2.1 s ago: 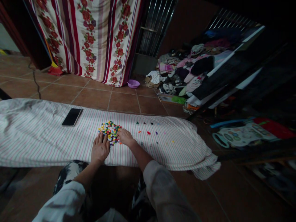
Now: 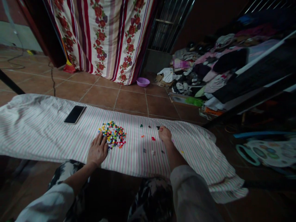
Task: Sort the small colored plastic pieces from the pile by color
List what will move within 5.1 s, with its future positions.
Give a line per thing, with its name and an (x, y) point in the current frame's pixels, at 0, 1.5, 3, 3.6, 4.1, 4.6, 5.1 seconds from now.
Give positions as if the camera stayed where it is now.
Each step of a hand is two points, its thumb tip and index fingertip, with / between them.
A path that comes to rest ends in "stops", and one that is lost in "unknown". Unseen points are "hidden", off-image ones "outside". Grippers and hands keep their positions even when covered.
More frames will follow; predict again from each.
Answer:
right hand: (162, 131)/(160, 129) (114, 130)/(113, 131) (169, 133)/(166, 131) (166, 131)/(167, 127) (169, 131)/(167, 129) (169, 129)/(169, 127) (137, 127)/(134, 126)

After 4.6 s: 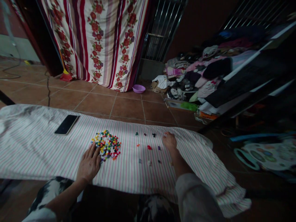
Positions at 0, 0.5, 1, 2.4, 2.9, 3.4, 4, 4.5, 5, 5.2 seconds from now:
small light blue plastic piece: hidden hidden hidden (115, 141) (137, 140) (152, 139) (167, 138) stops
right hand: (165, 136)/(165, 134) (132, 136)/(128, 135) (109, 143)/(106, 143) (115, 143)/(113, 140) (135, 141)/(135, 140) unknown

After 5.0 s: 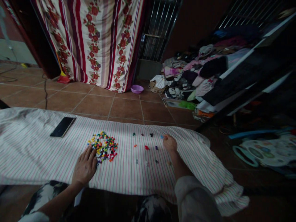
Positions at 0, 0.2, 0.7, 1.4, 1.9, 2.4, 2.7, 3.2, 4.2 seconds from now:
small light blue plastic piece: hidden hidden hidden hidden hidden hidden hidden (106, 138) (161, 139)
right hand: (166, 139)/(163, 137) (165, 136)/(163, 134) (122, 141)/(117, 140) (102, 147)/(99, 147) (90, 143)/(89, 145) (89, 143)/(88, 144) (88, 142)/(87, 143) (111, 141)/(108, 137) (163, 141)/(161, 138)

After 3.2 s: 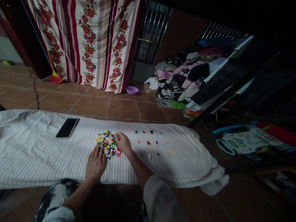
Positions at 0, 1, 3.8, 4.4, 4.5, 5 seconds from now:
small light blue plastic piece: (116, 136) (161, 135) stops
right hand: (117, 139)/(114, 135) (163, 137)/(161, 135) outside (120, 181)/(118, 181) (118, 170)/(117, 170) (114, 137)/(110, 136)

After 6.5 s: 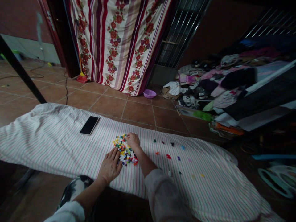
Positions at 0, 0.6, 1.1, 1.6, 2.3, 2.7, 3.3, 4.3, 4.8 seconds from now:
small gray plastic piece: hidden (127, 136) (129, 143) (138, 155) (162, 168) (161, 171) (160, 171) (158, 168) (158, 169)
right hand: (127, 137)/(127, 136) (126, 136)/(127, 136) (129, 144)/(128, 142) (139, 157)/(137, 154) (164, 171)/(159, 166) (163, 174)/(160, 169) (164, 178)/(160, 173) (161, 173)/(157, 165) (143, 165)/(138, 160)

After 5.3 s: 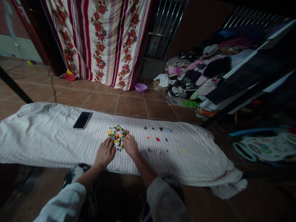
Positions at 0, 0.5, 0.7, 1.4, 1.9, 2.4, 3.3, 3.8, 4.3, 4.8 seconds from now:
small gray plastic piece: hidden hidden hidden (129, 140) (150, 145) (150, 149) stops
right hand: (124, 141)/(121, 140) (122, 141)/(120, 141) (122, 140)/(120, 140) (131, 142)/(128, 140) (153, 148)/(149, 145) (152, 151)/(149, 146) (152, 153)/(150, 147) (152, 152)/(151, 146) (156, 153)/(154, 147) (166, 158)/(164, 153)

